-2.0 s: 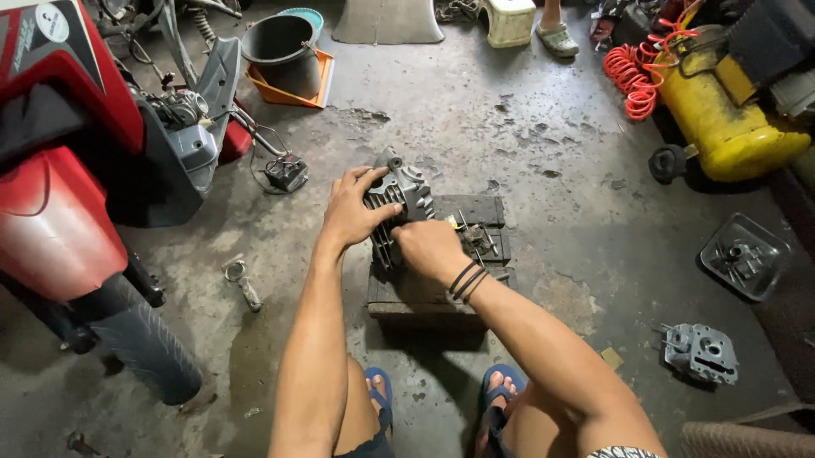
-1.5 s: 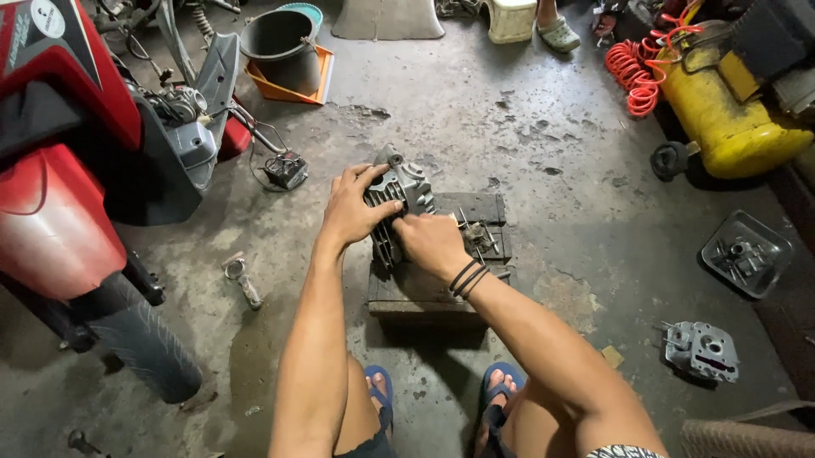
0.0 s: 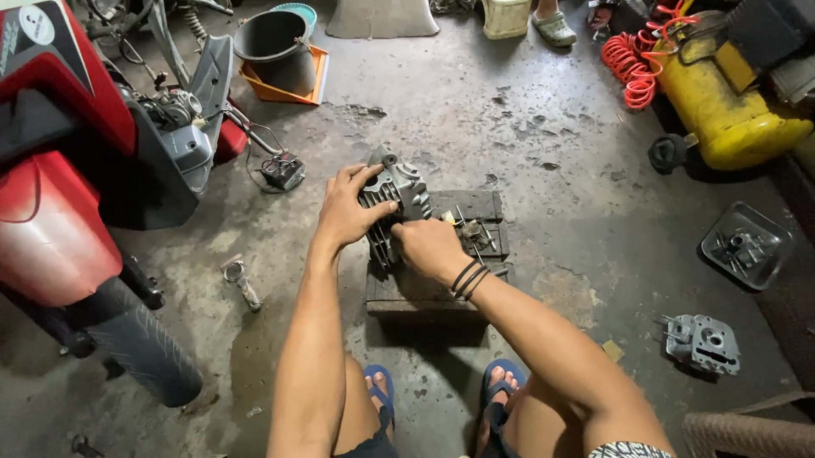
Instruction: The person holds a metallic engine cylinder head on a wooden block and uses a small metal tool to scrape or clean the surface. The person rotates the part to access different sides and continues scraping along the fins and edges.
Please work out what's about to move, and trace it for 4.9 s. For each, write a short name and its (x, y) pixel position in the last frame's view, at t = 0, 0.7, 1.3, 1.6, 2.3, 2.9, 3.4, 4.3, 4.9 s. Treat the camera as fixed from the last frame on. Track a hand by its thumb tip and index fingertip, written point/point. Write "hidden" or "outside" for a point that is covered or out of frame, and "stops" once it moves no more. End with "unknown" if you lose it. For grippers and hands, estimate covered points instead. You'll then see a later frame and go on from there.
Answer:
small thin metal scraping tool: hidden hidden (437, 223) (406, 225) (395, 224) (412, 219) (407, 215) hidden hidden
left hand: (396, 210)/(382, 167) (397, 213)/(380, 171) (397, 210)/(380, 167) (394, 211)/(377, 170) (394, 205)/(377, 164) (393, 194)/(372, 158) (391, 179)/(361, 155) stops
right hand: (404, 241)/(402, 238) (413, 238)/(414, 237) (450, 233)/(450, 228) (415, 231)/(421, 228) (408, 233)/(411, 230) (419, 224)/(419, 221) (418, 218)/(417, 212) (404, 215)/(407, 221) (402, 214)/(401, 218)

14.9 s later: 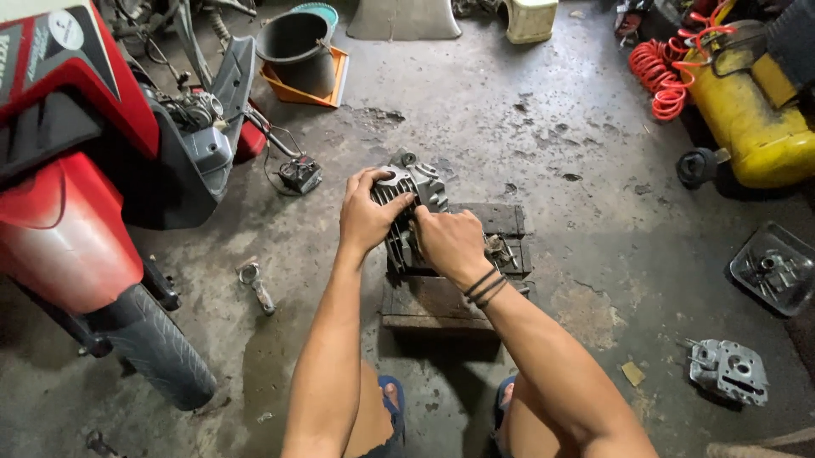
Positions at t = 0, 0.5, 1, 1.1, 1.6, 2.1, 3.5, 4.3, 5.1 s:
finned metal engine cylinder head: (410, 205) (403, 210) (361, 251) (352, 254) (352, 259) (397, 247) (410, 233) stops
small thin metal scraping tool: hidden hidden (413, 237) (406, 244) (412, 252) (478, 235) hidden hidden hidden
left hand: (413, 197)/(388, 175) (406, 209)/(381, 184) (350, 258)/(327, 234) (340, 262)/(319, 237) (343, 270)/(314, 228) (397, 256)/(366, 211) (410, 273)/(383, 211) stops
right hand: (426, 228)/(426, 226) (416, 233)/(427, 232) (411, 244)/(420, 235) (406, 251)/(416, 242) (428, 257)/(420, 246) (460, 232)/(464, 223) (427, 242)/(433, 239) (422, 237)/(428, 236) (421, 234)/(423, 235)

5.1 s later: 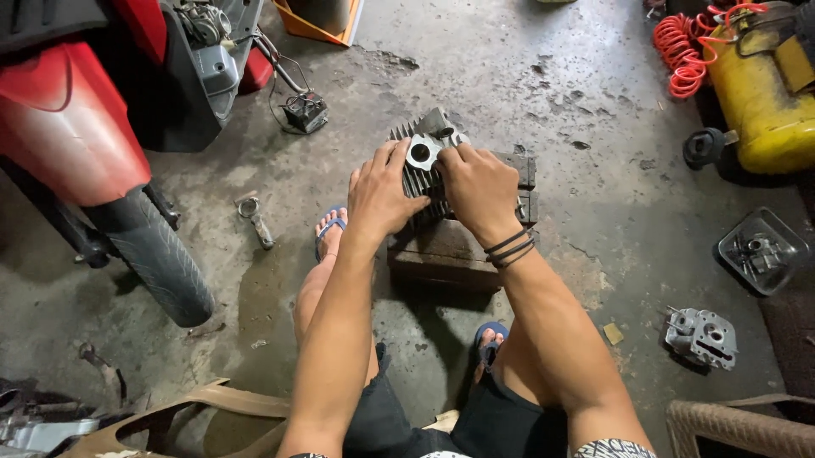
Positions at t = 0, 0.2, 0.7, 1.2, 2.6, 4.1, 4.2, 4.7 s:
small thin metal scraping tool: hidden hidden hidden hidden hidden hidden (472, 193) (460, 216)
left hand: (426, 202)/(406, 140) (427, 202)/(407, 139) (425, 202)/(407, 139) (424, 203)/(407, 139) (428, 203)/(407, 139) (427, 198)/(406, 134) (426, 202)/(405, 138) (441, 194)/(409, 137)
right hand: (443, 161)/(446, 162) (445, 164)/(449, 168) (446, 160)/(447, 165) (449, 166)/(447, 168) (445, 170)/(450, 166) (466, 195)/(471, 192) (477, 202)/(481, 196) (472, 220)/(472, 211)

